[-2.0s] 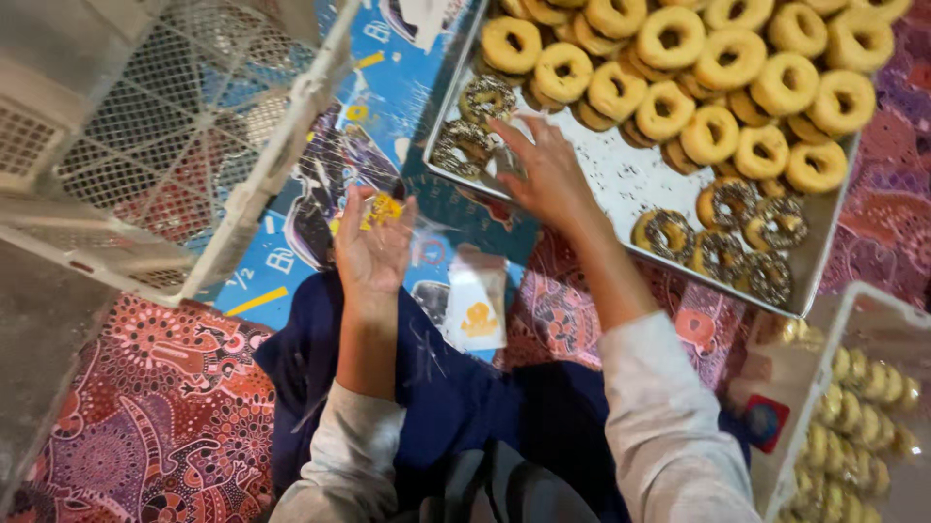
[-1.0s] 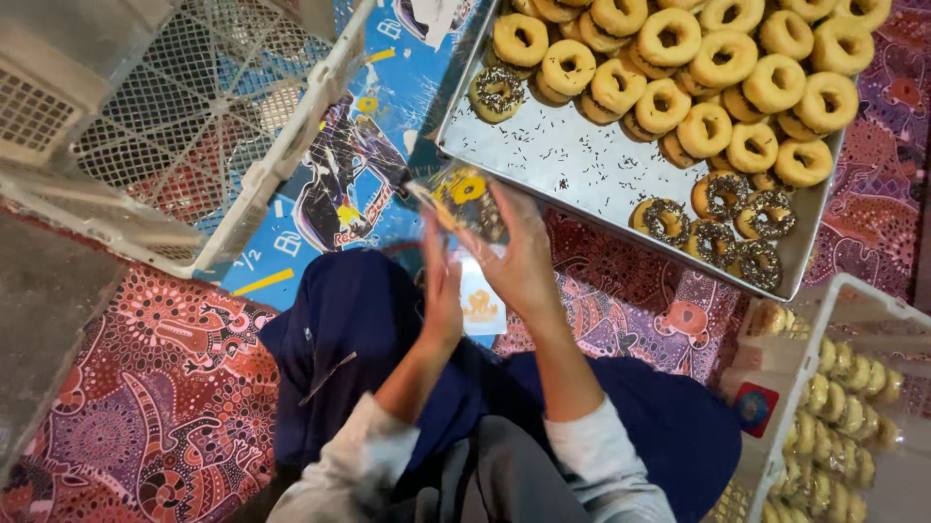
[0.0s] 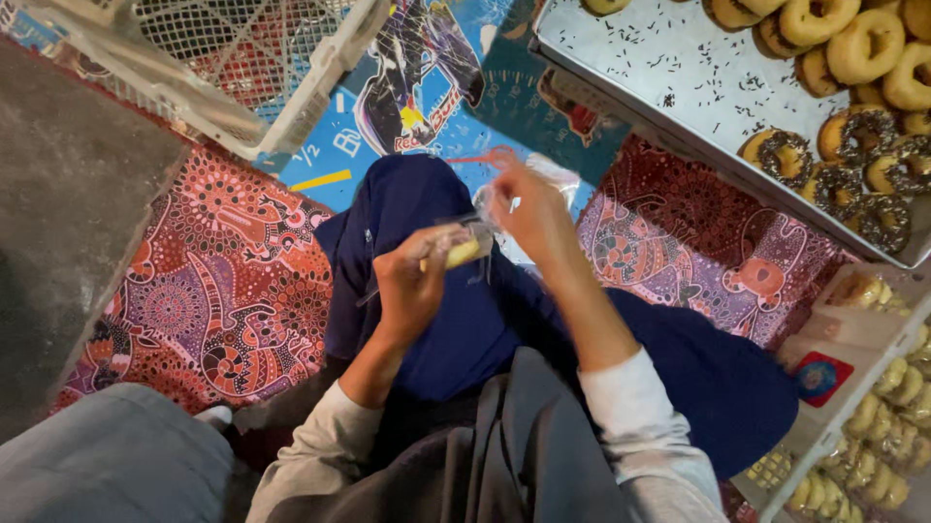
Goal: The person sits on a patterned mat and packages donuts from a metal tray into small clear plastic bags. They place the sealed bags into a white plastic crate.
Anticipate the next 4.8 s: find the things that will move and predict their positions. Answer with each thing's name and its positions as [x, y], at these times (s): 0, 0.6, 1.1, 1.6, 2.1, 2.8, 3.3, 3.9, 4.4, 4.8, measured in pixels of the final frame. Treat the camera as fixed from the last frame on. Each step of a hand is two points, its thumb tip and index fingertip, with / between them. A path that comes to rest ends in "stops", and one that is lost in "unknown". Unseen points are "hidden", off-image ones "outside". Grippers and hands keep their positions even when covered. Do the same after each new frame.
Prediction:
chocolate sprinkle donut: [460, 251] [429, 260] [451, 292] [447, 249] [454, 265] [441, 235] [583, 228] [602, 264] stops
clear plastic bag with yellow logo: [463, 247] [435, 251] [449, 281] [447, 255] [455, 260] [441, 223] [586, 227] [602, 264] stops
left hand: [438, 241]/[447, 230] [389, 231]/[403, 224] [416, 265]/[427, 260] [413, 261]/[418, 250] [428, 246]/[434, 235] [399, 232]/[399, 236] [533, 209]/[532, 188] [540, 205]/[546, 193] [549, 189]/[556, 171] [554, 176]/[548, 176]
right hand: [494, 204]/[491, 172] [483, 244]/[451, 235] [472, 260]/[459, 252] [466, 260]/[471, 263] [476, 259]/[476, 268] [479, 233]/[481, 245] [594, 212]/[592, 209] [576, 177]/[601, 165] [591, 190]/[587, 177] [575, 180]/[587, 161]

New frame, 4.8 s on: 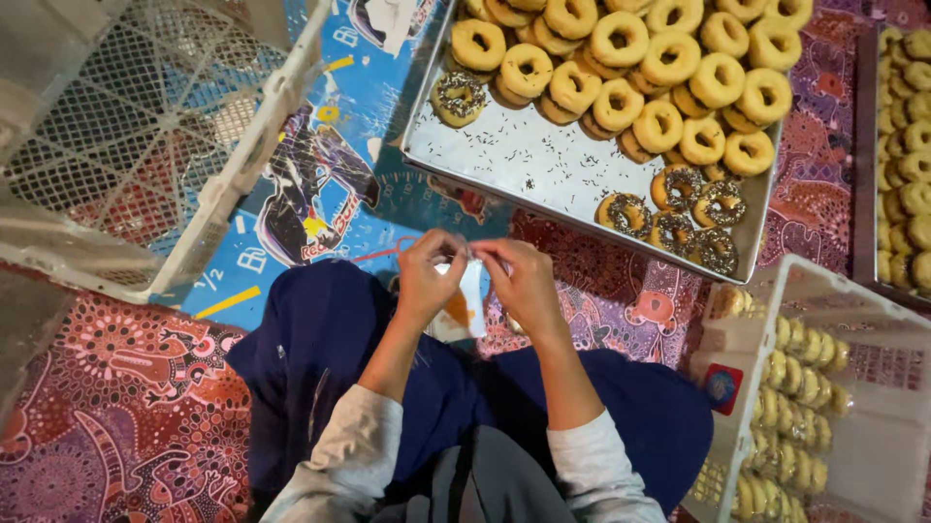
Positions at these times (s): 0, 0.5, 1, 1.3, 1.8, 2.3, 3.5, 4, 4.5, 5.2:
chocolate sprinkle donut: [516, 320] [516, 320] [516, 320] [516, 320] [516, 320] [516, 320] [516, 320] [516, 320] [516, 320] [544, 271]
clear plastic bag with yellow logo: [516, 320] [516, 320] [516, 320] [516, 320] [516, 320] [516, 320] [516, 320] [516, 320] [516, 320] [547, 272]
chocolate sprinkle donut: [458, 97] [458, 97] [463, 105] [438, 208] [424, 232] [349, 384] [347, 385] [365, 365] [453, 308] [533, 254]
clear plastic bag with yellow logo: [460, 291] [460, 204] [369, 218] [355, 212] [409, 224] [354, 364] [347, 375] [365, 355] [451, 308] [528, 253]
left hand: [462, 250]/[457, 251] [474, 264]/[468, 246] [314, 204]/[333, 201] [301, 214]/[324, 197] [432, 267]/[408, 232] [334, 348]/[351, 344] [287, 380]/[322, 348] [324, 362]/[334, 362] [428, 321]/[425, 321] [539, 280]/[521, 249]
right hand: [478, 255]/[484, 237] [469, 261]/[472, 220] [450, 125]/[495, 87] [446, 220]/[464, 176] [416, 253]/[432, 210] [361, 363]/[369, 355] [368, 388]/[360, 353] [390, 331]/[386, 332] [464, 304]/[464, 295] [569, 261]/[582, 267]

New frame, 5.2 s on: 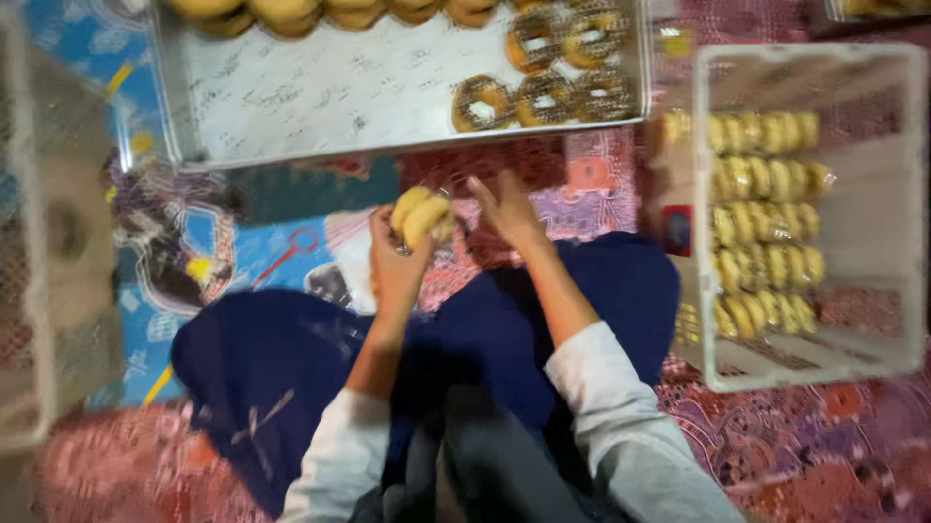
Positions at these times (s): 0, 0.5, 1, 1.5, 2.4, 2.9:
chocolate sprinkle donut: [429, 222] [735, 109] [723, 100] [723, 100] hidden hidden
clear plastic bag with yellow logo: [432, 222] [739, 106] [727, 97] [727, 97] hidden hidden
chocolate sprinkle donut: [410, 209] [699, 119] hidden hidden hidden hidden
clear plastic bag with yellow logo: [410, 209] [699, 119] hidden hidden hidden hidden
clear plastic bag with yellow logo: [354, 254] [357, 260] [390, 234] [420, 253] [371, 210] [357, 175]
chocolate sprinkle donut: [483, 106] [483, 106] [483, 106] [483, 106] [483, 106] [479, 84]
left hand: [434, 232]/[404, 207] [349, 253]/[327, 228] [400, 218]/[407, 208] [412, 215]/[389, 187] [336, 180]/[326, 175] [297, 163]/[332, 154]
right hand: [475, 187]/[496, 184] [751, 117]/[735, 105] [477, 175]/[487, 127] [421, 214]/[418, 203] [452, 172]/[459, 162] [489, 143]/[490, 62]

